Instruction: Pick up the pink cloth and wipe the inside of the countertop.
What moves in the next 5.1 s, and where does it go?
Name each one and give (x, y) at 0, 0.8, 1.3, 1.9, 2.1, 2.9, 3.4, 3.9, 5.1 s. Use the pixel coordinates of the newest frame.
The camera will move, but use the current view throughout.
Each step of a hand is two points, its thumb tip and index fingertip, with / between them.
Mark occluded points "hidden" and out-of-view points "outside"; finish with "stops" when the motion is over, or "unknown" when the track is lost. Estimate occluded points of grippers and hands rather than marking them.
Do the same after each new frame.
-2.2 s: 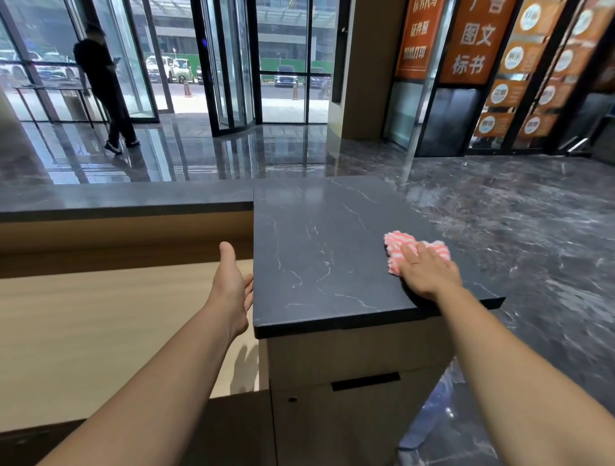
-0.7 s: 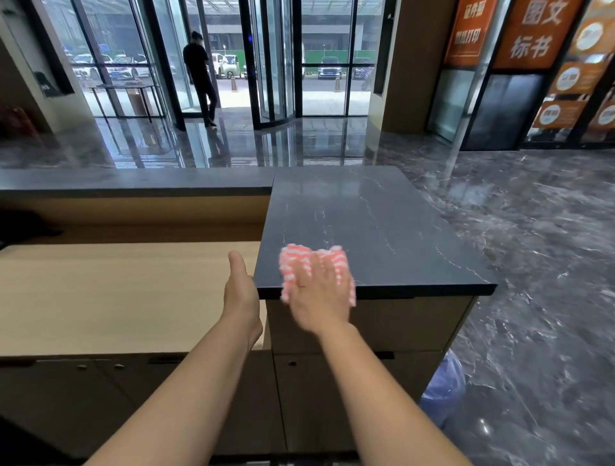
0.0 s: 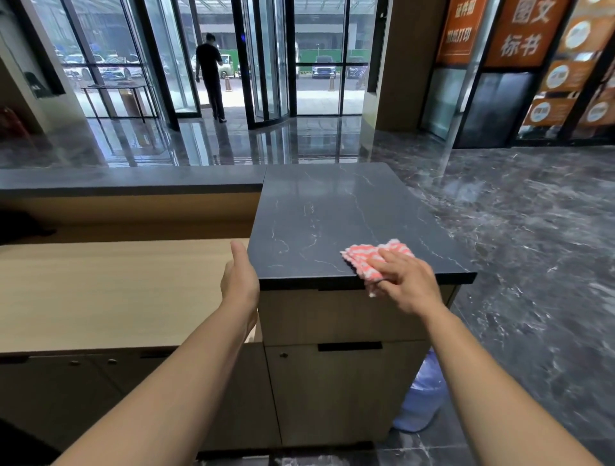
pink and white striped cloth: (375, 261) (256, 264) (266, 247) (271, 209) (274, 197) (270, 195) (263, 230) (252, 261) (386, 262)
left hand: (236, 242)/(250, 255) (189, 233)/(223, 246) (223, 227)/(254, 251) (237, 189)/(261, 208) (241, 174)/(262, 192) (238, 176)/(266, 189) (224, 207)/(258, 227) (209, 242)/(251, 263) (392, 283)/(384, 267)
right hand: (371, 283)/(365, 258) (220, 275)/(229, 256) (237, 252)/(247, 235) (247, 224)/(256, 203) (251, 208)/(258, 191) (251, 200)/(255, 190) (240, 244)/(247, 222) (226, 278)/(232, 262) (391, 281)/(376, 248)

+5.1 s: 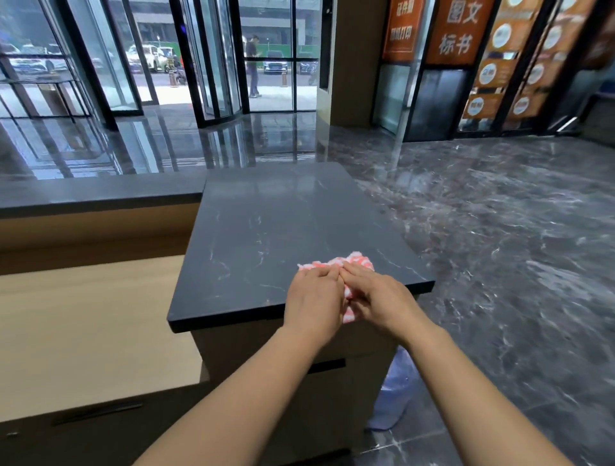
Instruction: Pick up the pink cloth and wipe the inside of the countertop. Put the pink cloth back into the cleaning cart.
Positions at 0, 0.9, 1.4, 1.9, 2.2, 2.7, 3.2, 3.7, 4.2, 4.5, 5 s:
pink and white striped cloth: (344, 279) (339, 280) (220, 297) (163, 300) (170, 271) (317, 289) (526, 318) outside outside outside outside
left hand: (351, 303)/(342, 284) (349, 304)/(344, 278) (224, 323)/(232, 282) (147, 322)/(163, 309) (147, 274)/(159, 276) (316, 292)/(331, 263) (546, 311)/(549, 295) outside outside outside outside
right hand: (351, 300)/(332, 264) (342, 294)/(333, 262) (215, 307)/(214, 286) (143, 323)/(147, 304) (160, 271)/(188, 270) (326, 255)/(326, 273) (511, 281)/(529, 306) outside outside outside unknown

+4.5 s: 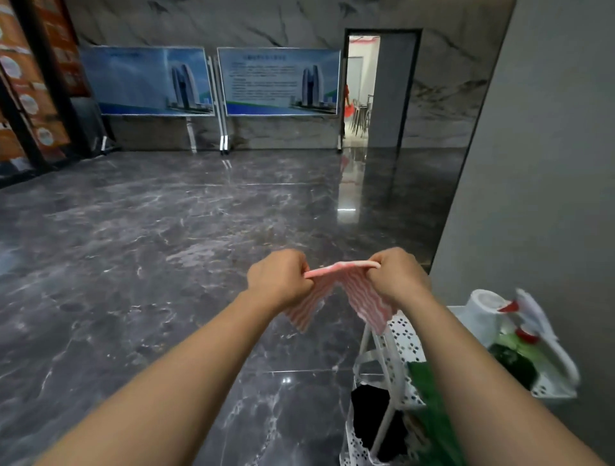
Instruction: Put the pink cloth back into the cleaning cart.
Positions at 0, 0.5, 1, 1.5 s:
pink and white striped cloth: (341, 283) (390, 295) (388, 332) (388, 326)
left hand: (307, 274)/(305, 273) (372, 304)/(370, 302) (391, 364)/(387, 350) (373, 300)/(397, 314)
right hand: (371, 269)/(359, 273) (416, 297)/(413, 301) (407, 366)/(397, 358) (394, 302)/(366, 316)

